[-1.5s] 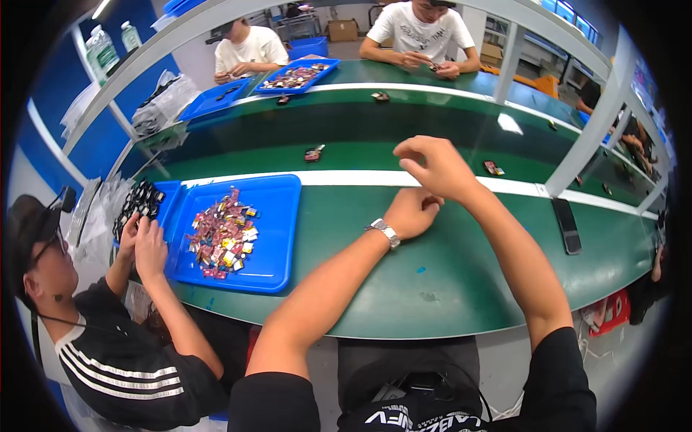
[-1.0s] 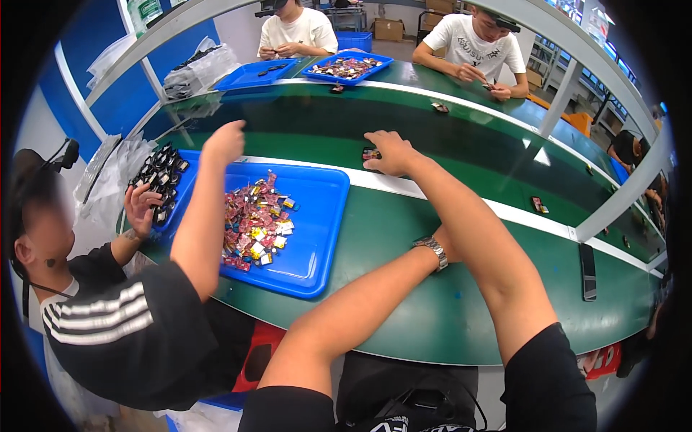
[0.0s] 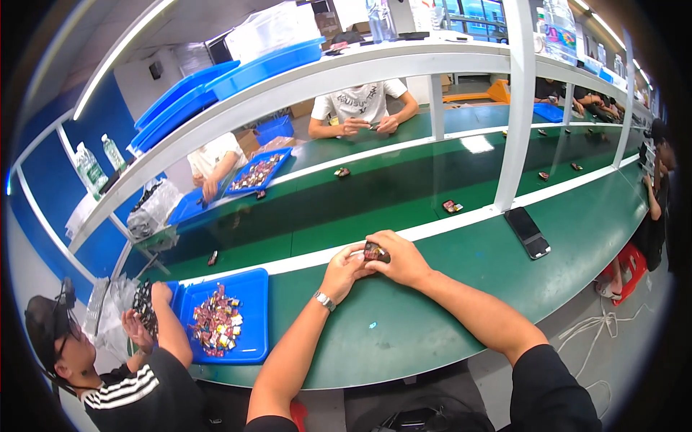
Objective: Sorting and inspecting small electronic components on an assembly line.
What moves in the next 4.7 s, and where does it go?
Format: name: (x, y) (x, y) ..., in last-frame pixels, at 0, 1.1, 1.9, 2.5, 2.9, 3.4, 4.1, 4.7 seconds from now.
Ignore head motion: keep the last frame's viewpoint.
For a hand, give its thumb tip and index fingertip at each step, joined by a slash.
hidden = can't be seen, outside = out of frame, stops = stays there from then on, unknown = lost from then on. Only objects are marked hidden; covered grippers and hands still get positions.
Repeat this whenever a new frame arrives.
left hand: (361, 253)/(368, 245) (359, 262)/(359, 253) (362, 263)/(362, 251) (362, 262)/(361, 249) (364, 263)/(364, 247) (368, 269)/(369, 250) (363, 262)/(367, 250) (361, 261)/(364, 249)
right hand: (370, 264)/(371, 238) (375, 263)/(377, 255) (375, 257)/(375, 250) (374, 266)/(373, 263) (375, 269)/(373, 261) (374, 265)/(373, 263) (373, 266)/(373, 264) (368, 266)/(366, 262)

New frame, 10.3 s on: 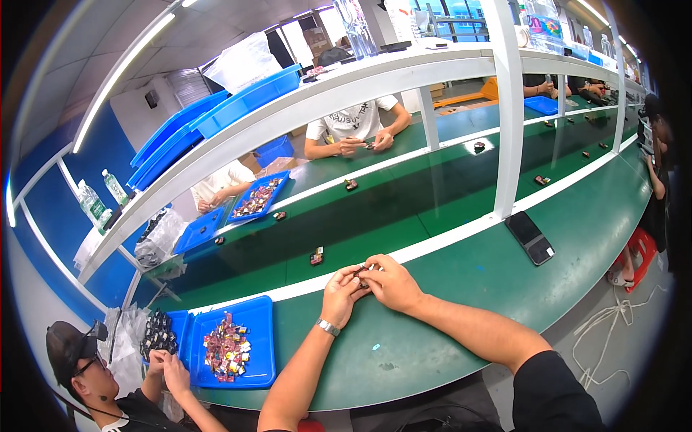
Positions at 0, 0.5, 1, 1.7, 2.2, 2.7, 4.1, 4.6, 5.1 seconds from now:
small black electronic module with red circuit board: (364, 278) (365, 284) (367, 283) (406, 246) (429, 223) stops
small black electronic module with red circuit board: (317, 256) (317, 256) (317, 256) (317, 256) (320, 257) (353, 298) (362, 286) stops
left hand: (357, 279)/(359, 268) (359, 279)/(360, 271) (364, 283)/(362, 272) (365, 273)/(368, 280) (333, 262)/(341, 279) (360, 273)/(376, 273) (364, 280)/(370, 270) (370, 285)/(373, 268) (364, 283)/(371, 270)
right hand: (368, 281)/(362, 275) (368, 278)/(366, 269) (369, 278)/(368, 269) (389, 222)/(393, 209) (348, 254)/(353, 232) (380, 288)/(367, 272) (379, 287)/(376, 283) stops

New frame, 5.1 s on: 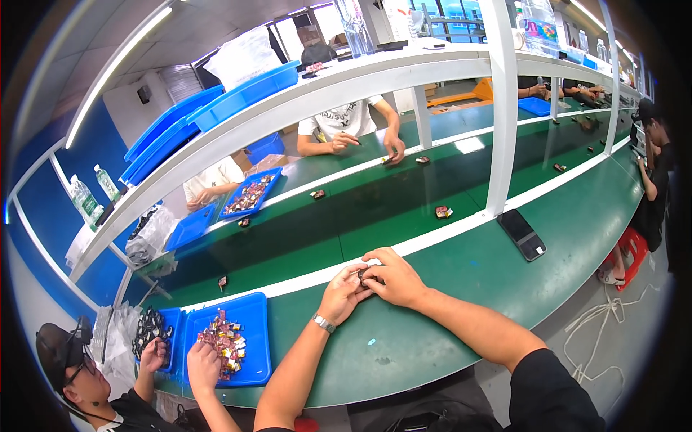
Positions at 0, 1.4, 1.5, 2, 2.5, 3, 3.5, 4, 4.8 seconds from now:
small black electronic module with red circuit board: (364, 276) (359, 277) (360, 278) (359, 278) (350, 270) (358, 278) (360, 278) (366, 282) (369, 276)
left hand: (359, 278)/(365, 265) (354, 279)/(358, 267) (352, 278)/(358, 267) (351, 279)/(356, 269) (346, 274)/(350, 262) (354, 274)/(358, 263) (356, 273)/(361, 265) (359, 275)/(361, 270) (368, 277)/(367, 262)
right hand: (370, 281)/(370, 278) (363, 282)/(359, 276) (363, 283)/(359, 278) (363, 286)/(358, 279) (357, 282)/(349, 278) (366, 277)/(364, 272) (365, 277)/(366, 271) (368, 275)/(368, 269) (374, 274)/(372, 261)

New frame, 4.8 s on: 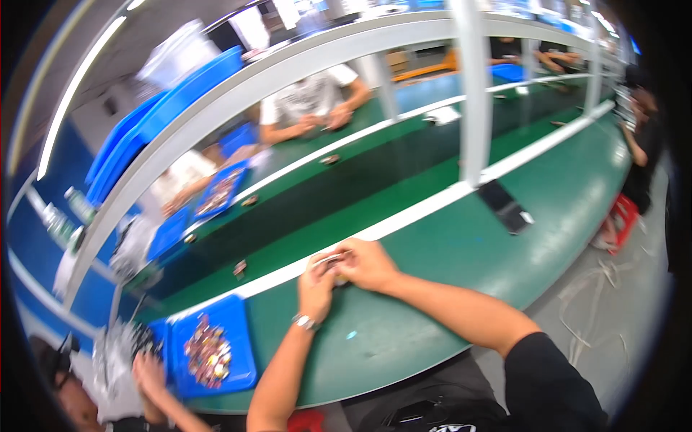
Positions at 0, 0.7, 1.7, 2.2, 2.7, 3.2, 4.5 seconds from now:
small black electronic module with red circuit board: (336, 268) (344, 213) (366, 202) stops
small black electronic module with red circuit board: (240, 268) (240, 268) (239, 256) (339, 258) (327, 270) stops
left hand: (334, 271)/(331, 254) (342, 269)/(342, 268) (362, 280)/(354, 283) (321, 260)/(325, 266) (315, 265)/(319, 254) (322, 270)/(321, 255) (323, 272)/(323, 258)
right hand: (338, 267)/(335, 254) (344, 206)/(350, 200) (245, 258)/(248, 239) (345, 265)/(340, 234) (335, 275)/(320, 252) (336, 272)/(333, 267) (337, 275)/(333, 273)

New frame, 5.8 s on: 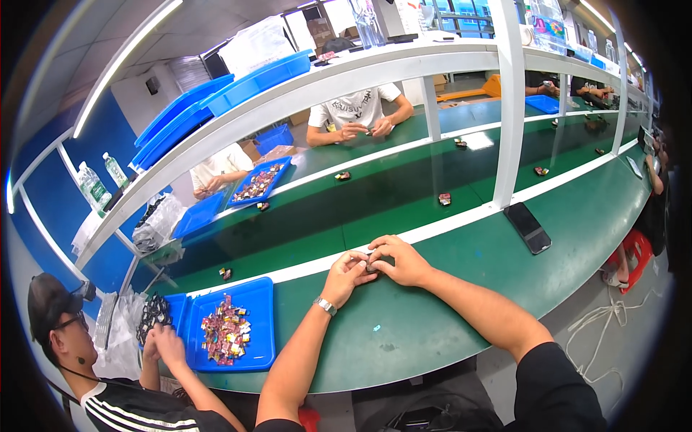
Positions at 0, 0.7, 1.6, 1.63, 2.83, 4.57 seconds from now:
small black electronic module with red circuit board: (370, 266) (370, 260) (367, 261) (367, 261) (364, 257) (399, 246)
left hand: (363, 264)/(366, 258) (366, 263)/(367, 251) (363, 264)/(364, 253) (362, 263)/(362, 253) (361, 263)/(360, 252) (391, 253)/(388, 243)
right hand: (376, 265)/(373, 262) (375, 267)/(376, 264) (370, 269)/(367, 262) (370, 269)/(366, 262) (372, 266)/(368, 262) (404, 254)/(401, 250)

